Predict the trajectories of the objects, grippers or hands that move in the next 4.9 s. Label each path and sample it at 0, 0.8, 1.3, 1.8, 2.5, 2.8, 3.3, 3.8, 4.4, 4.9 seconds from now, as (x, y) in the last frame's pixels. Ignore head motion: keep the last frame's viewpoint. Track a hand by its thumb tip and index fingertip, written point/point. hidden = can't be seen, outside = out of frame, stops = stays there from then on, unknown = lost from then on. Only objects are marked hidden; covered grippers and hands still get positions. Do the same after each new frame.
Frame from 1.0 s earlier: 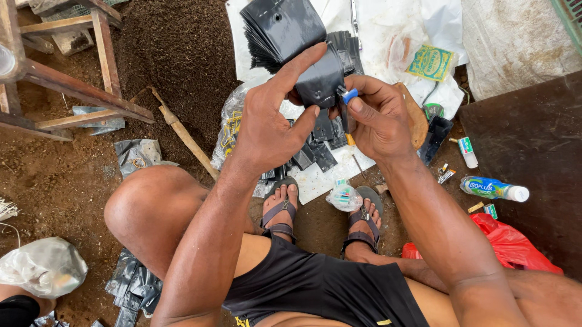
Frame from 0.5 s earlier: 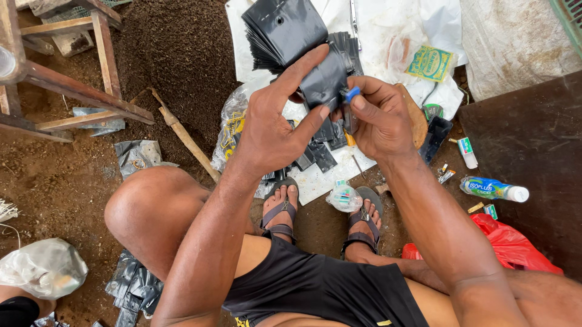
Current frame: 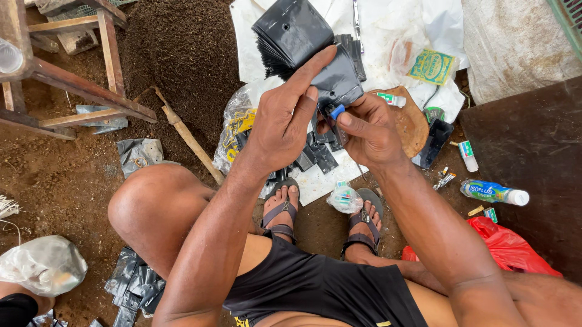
stack of black plastic bags: (309, 50) (311, 51) (333, 63) (327, 70) (324, 70) (323, 70) (314, 56) (280, 43) (297, 50) (301, 52)
metal stapler with blue tips: (336, 119) (333, 117) (405, 91) (390, 89) (390, 94) (396, 89) (383, 94) (349, 109) (336, 115) (336, 114)
left hand: (314, 88)/(327, 49) (315, 90)/(330, 50) (328, 97)/(320, 48) (314, 91)/(327, 69) (314, 88)/(325, 65) (317, 90)/(327, 64) (313, 79)/(324, 62) (286, 67)/(293, 47) (299, 73)/(309, 55) (304, 78)/(314, 59)
right hand: (344, 117)/(330, 103) (339, 115)/(332, 104) (375, 84)/(372, 83) (345, 101)/(364, 87) (357, 85)/(361, 91) (363, 80)/(371, 93) (356, 90)/(354, 89) (350, 107)/(329, 98) (341, 109)/(323, 98) (340, 108)/(325, 102)

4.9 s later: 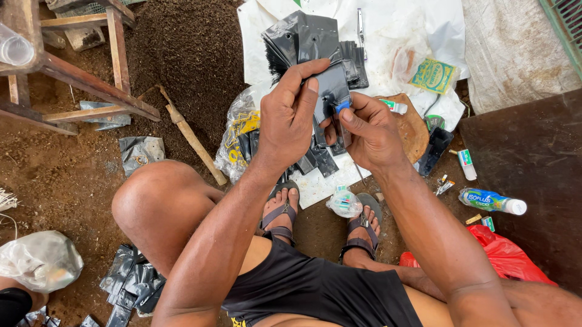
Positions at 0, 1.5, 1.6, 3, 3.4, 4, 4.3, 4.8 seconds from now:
stack of black plastic bags: (312, 56) (308, 58) (307, 57) (334, 75) (327, 69) (320, 70) (321, 66) (296, 51)
metal stapler with blue tips: (342, 118) (352, 113) (351, 113) (402, 97) (390, 95) (400, 96) (393, 93) (364, 106)
left hand: (314, 82)/(324, 64) (314, 80)/(320, 62) (312, 80)/(318, 62) (325, 100)/(313, 54) (317, 89)/(335, 75) (322, 90)/(332, 74) (326, 89)/(334, 73) (301, 77)/(309, 58)
right hand: (346, 112)/(332, 106) (360, 106)/(345, 98) (358, 107)/(343, 100) (379, 94)/(358, 65) (347, 104)/(364, 93) (361, 88)/(368, 93) (369, 89)/(370, 94) (348, 107)/(339, 102)

